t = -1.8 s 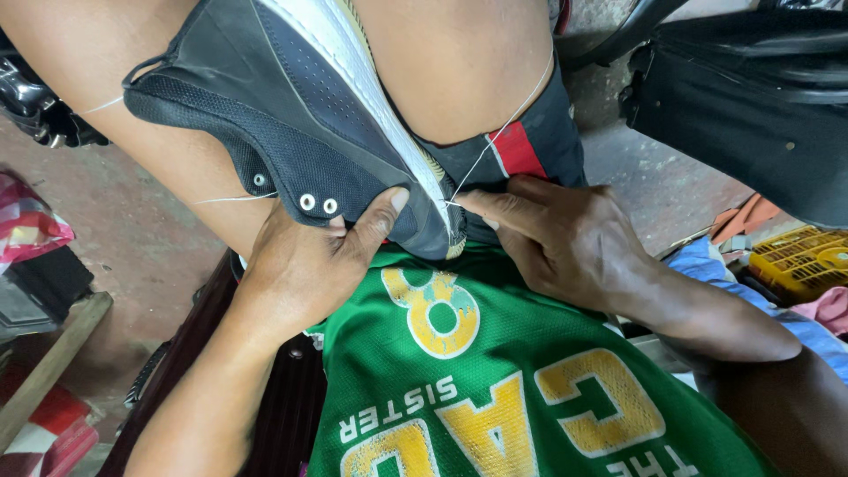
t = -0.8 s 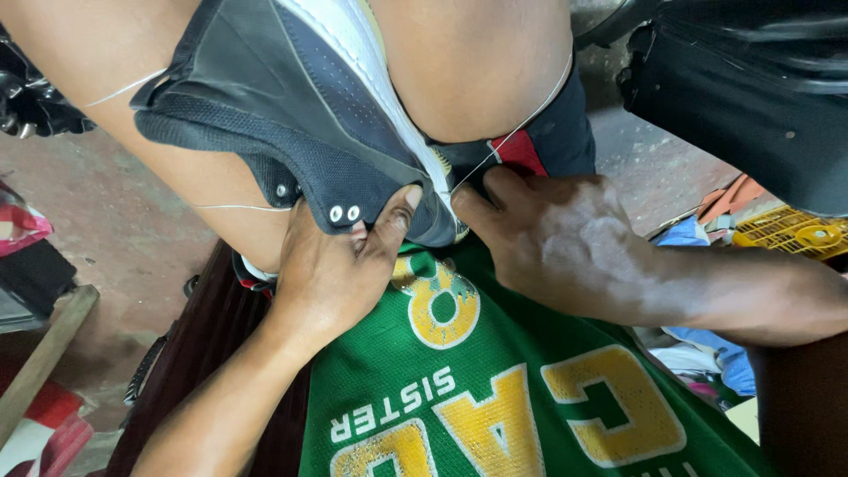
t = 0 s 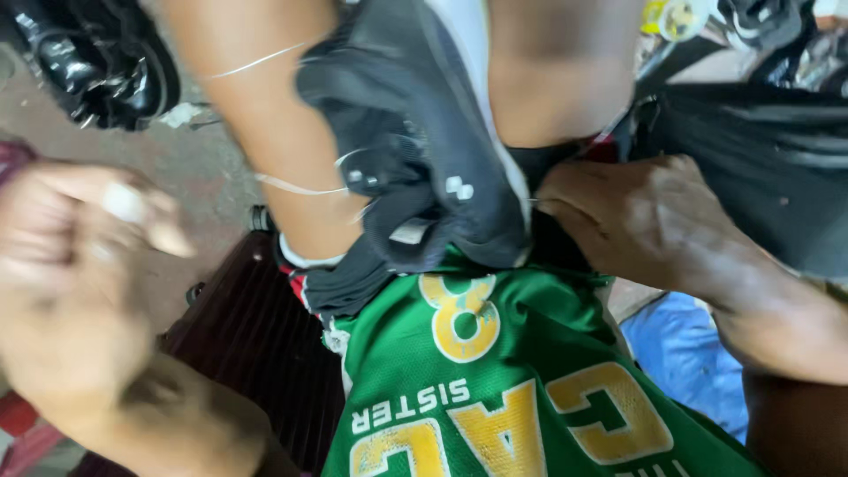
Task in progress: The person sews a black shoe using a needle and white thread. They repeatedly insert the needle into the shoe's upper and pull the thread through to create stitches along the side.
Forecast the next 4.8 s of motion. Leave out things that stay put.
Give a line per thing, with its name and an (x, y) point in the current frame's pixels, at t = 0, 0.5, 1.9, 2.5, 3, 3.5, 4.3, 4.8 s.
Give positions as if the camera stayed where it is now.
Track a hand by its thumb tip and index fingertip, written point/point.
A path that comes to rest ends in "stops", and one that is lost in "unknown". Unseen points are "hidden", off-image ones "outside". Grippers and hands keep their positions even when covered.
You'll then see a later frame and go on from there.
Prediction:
black sneaker with white sole: (421, 133) (458, 137) (426, 140) (393, 142) (387, 144) (403, 142) (400, 139) (398, 136)
sewing awl needle: (538, 201) (569, 202) (547, 208) (527, 214) (524, 214) (528, 212) (536, 208) (533, 206)
white thread: (298, 187) (381, 218) (588, 162) (539, 179) (530, 184) (542, 179) stops
left hand: (117, 196)/(141, 195) (394, 247)/(391, 218) (372, 198)/(376, 176) (421, 218)/(424, 194) (426, 218)/(430, 197) (485, 182)/(494, 159) (438, 217)/(439, 194) (434, 215)/(437, 199)
right hand: (553, 210)/(559, 200) (587, 212)/(583, 192) (567, 217)/(567, 205) (569, 227)/(539, 211) (558, 237)/(549, 220) (544, 223)/(573, 214) (577, 226)/(579, 205) (572, 222)/(560, 200)

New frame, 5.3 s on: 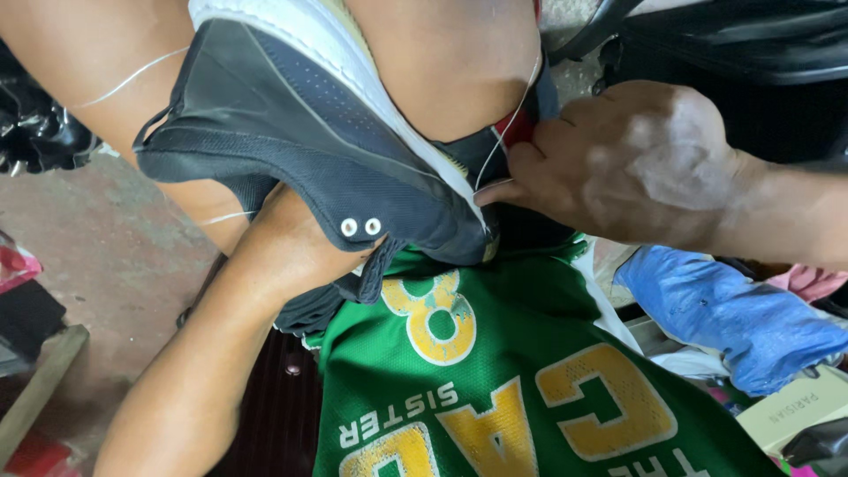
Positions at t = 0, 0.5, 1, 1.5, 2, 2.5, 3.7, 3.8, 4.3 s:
black sneaker with white sole: (329, 135) (328, 130) (320, 135) (328, 134) (325, 130) (330, 130) (335, 131) (345, 127) (324, 127)
sewing awl needle: (496, 184) (530, 190) (519, 186) (497, 202) (540, 202) (597, 202) (527, 235) (523, 237) (514, 206)
white thread: (490, 162) (493, 191) (496, 175) (488, 202) (496, 232) (528, 211) (478, 202) (495, 181) (478, 190)
left hand: (389, 216)/(390, 200) (355, 266)/(346, 243) (493, 205)/(492, 189) (473, 244)/(467, 180) (475, 274)/(484, 215) (495, 259)/(493, 163) (550, 270)/(475, 113) (516, 284)/(486, 175) (339, 218)/(315, 232)
right hand: (518, 210)/(558, 171) (552, 204)/(581, 173) (542, 194)/(565, 168) (518, 211)/(515, 190) (547, 233)/(546, 215) (582, 230)/(584, 208) (528, 224)/(505, 199) (557, 214)/(534, 188) (462, 255)/(487, 166)

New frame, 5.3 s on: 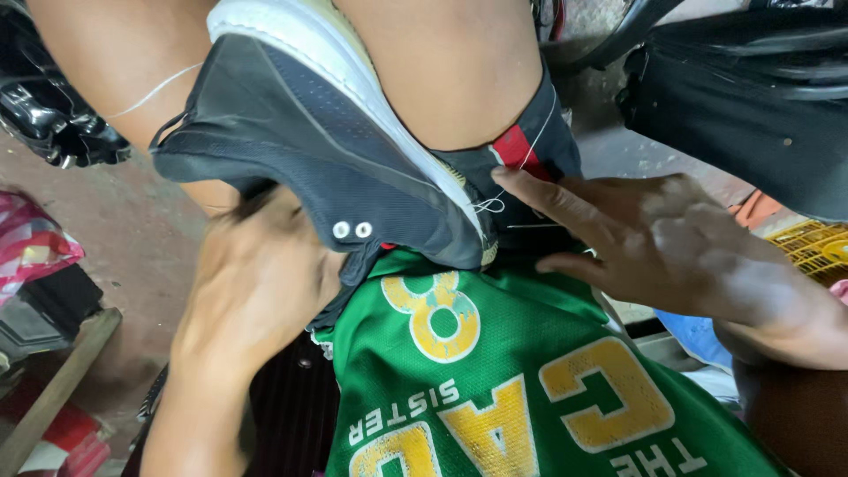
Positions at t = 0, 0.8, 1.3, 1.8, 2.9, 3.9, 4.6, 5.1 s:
black sneaker with white sole: (331, 139) (326, 145) (308, 143) (318, 149) (328, 156) (320, 156) (325, 149) (318, 146)
sewing awl needle: (537, 227) (513, 206) hidden hidden (497, 227) (478, 222) (481, 205) (483, 209)
white thread: (490, 204) (480, 240) (481, 162) (171, 95) (511, 177) stops
left hand: (339, 232)/(327, 210) (359, 247)/(350, 205) (374, 249)/(362, 211) (358, 267)/(338, 252) (403, 239)/(404, 222) (402, 239)/(405, 223) (414, 227)/(423, 222) (415, 228)/(423, 230)
right hand: (536, 276)/(507, 161) (527, 207)/(532, 222) (394, 213)/(426, 221) (412, 186)/(433, 189) (541, 238)/(515, 218) (535, 260)/(500, 218) (547, 240)/(488, 196) (537, 234)/(484, 200)

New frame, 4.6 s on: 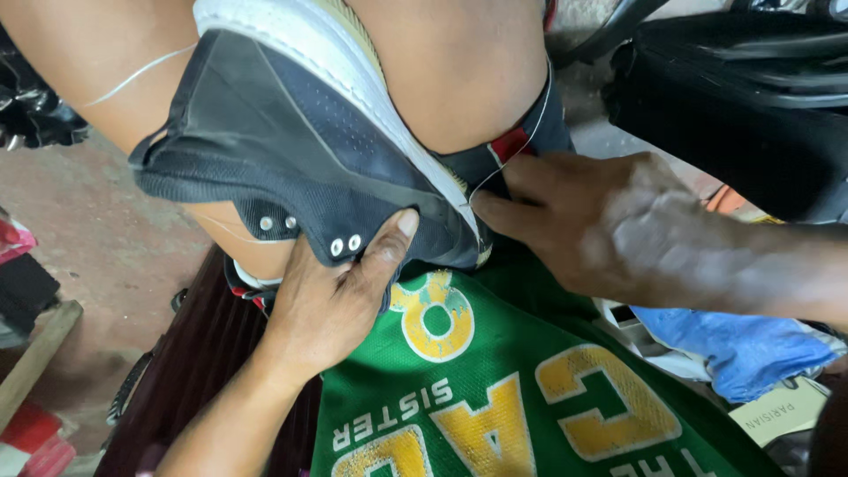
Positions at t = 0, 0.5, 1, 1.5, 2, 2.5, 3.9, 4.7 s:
black sneaker with white sole: (318, 143) (311, 140) (327, 146) (361, 137) (359, 139) (325, 131) (323, 132) (325, 149)
sewing awl needle: (473, 203) (474, 206) (476, 209) (484, 192) (479, 192) (472, 197) (473, 195) (522, 202)
white thread: (501, 170) (501, 170) (238, 232) (300, 227) (329, 239) (162, 52) (492, 157) (490, 185)
left hand: (409, 224)/(416, 218) (409, 225)/(416, 226) (305, 292)/(299, 268) (172, 267)/(84, 249) (283, 263)/(257, 263) (334, 213)/(331, 191) (370, 219)/(374, 204) (509, 233)/(491, 222)
right hand: (536, 238)/(480, 194) (525, 231)/(475, 198) (497, 211)/(507, 210) (497, 199)/(505, 188) (489, 200)/(495, 186) (482, 202)/(488, 192) (476, 217)/(534, 189) (526, 213)/(588, 189)

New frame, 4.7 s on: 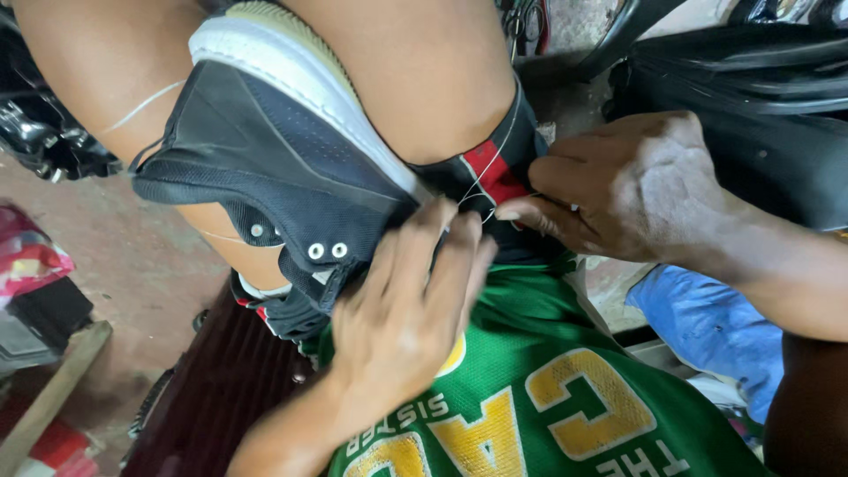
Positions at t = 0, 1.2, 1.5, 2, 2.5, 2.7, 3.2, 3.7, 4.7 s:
sewing awl needle: (504, 209) hidden hidden (525, 224) (488, 223) (484, 222) (484, 220) (484, 219) hidden
white thread: (480, 196) (499, 169) (473, 198) (483, 206) (221, 245) (197, 242) (475, 203) (451, 210) (167, 102)
left hand: (479, 234)/(461, 224) (498, 285)/(428, 151) (502, 278)/(417, 146) (316, 248)/(308, 223) (105, 247)/(99, 318) (62, 242)/(60, 279) (347, 242)/(339, 222) (355, 246)/(354, 219) (343, 286)/(348, 252)
right hand: (508, 219)/(567, 195) (735, 48)/(730, 33) (579, 212)/(562, 184) (520, 263)/(509, 191) (438, 262)/(451, 185) (439, 264)/(448, 181) (489, 275)/(469, 169) (499, 226)/(516, 226) (425, 193)/(437, 205)

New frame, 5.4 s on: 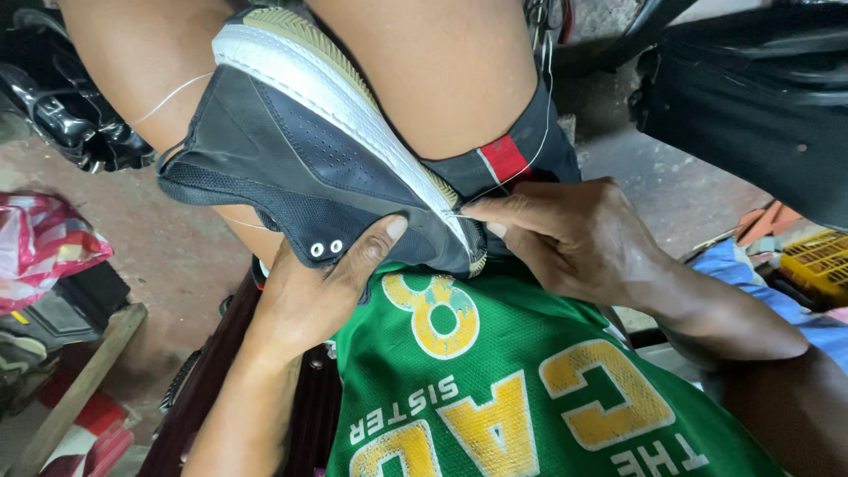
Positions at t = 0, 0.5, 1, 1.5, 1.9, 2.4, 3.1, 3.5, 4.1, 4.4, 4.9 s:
black sneaker with white sole: (321, 152) (316, 150) (311, 152) (313, 144) (341, 154) (356, 153) (341, 151) (332, 151) (327, 150) (337, 152) (338, 152)
sewing awl needle: (461, 212) (457, 212) (455, 203) (461, 201) (467, 199) (471, 189) (465, 197) (456, 203) (457, 203) (457, 203) (469, 197)
white thread: (504, 183) (504, 183) (504, 183) (504, 183) (278, 263) (313, 206) (306, 278) (187, 97) (184, 94) (196, 89) (492, 162)
left hand: (393, 228)/(391, 208) (392, 226)/(392, 212) (396, 226)/(399, 211) (398, 217)/(404, 210) (157, 276)/(183, 301) (282, 222)/(192, 187) (217, 261)/(210, 273) (364, 232)/(362, 198) (370, 231)/(382, 214) (375, 229)/(380, 209) (381, 240)/(377, 204)
right hand: (508, 225)/(477, 209) (520, 233)/(473, 206) (515, 248)/(472, 205) (476, 214)/(461, 204) (482, 200)/(490, 196) (479, 199)/(485, 185) (480, 201)/(488, 194) (473, 218)/(483, 205) (472, 215)/(472, 207) (470, 218)/(508, 203) (492, 213)/(564, 180)

